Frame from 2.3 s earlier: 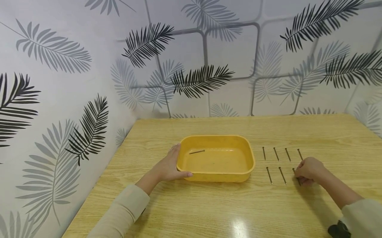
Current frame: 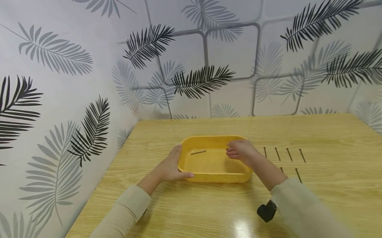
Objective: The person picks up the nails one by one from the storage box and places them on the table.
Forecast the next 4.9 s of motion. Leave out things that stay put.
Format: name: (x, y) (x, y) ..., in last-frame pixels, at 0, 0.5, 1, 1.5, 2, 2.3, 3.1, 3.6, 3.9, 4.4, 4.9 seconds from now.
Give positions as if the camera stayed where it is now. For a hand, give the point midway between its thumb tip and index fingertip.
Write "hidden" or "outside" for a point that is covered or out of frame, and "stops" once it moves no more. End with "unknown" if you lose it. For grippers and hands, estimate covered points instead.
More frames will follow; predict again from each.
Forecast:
dark metal nail: (198, 153) (198, 153) (198, 153) (198, 153) (199, 151) (198, 149) (196, 145) (202, 146) (202, 146) (205, 143) (210, 141)
right hand: (226, 143) (217, 145) (208, 147) (203, 144) (202, 143) (202, 143) (200, 139) (204, 140) (204, 140) (206, 137) (210, 136)

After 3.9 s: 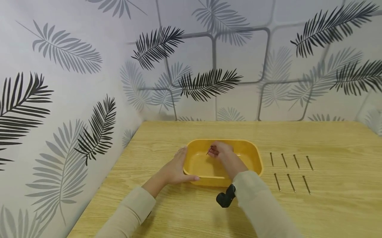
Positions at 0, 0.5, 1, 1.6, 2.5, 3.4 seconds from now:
dark metal nail: (209, 149) (213, 146) (218, 144) (226, 145) (235, 143) hidden
right hand: (210, 143) (212, 140) (216, 140) (223, 139) (231, 138) unknown

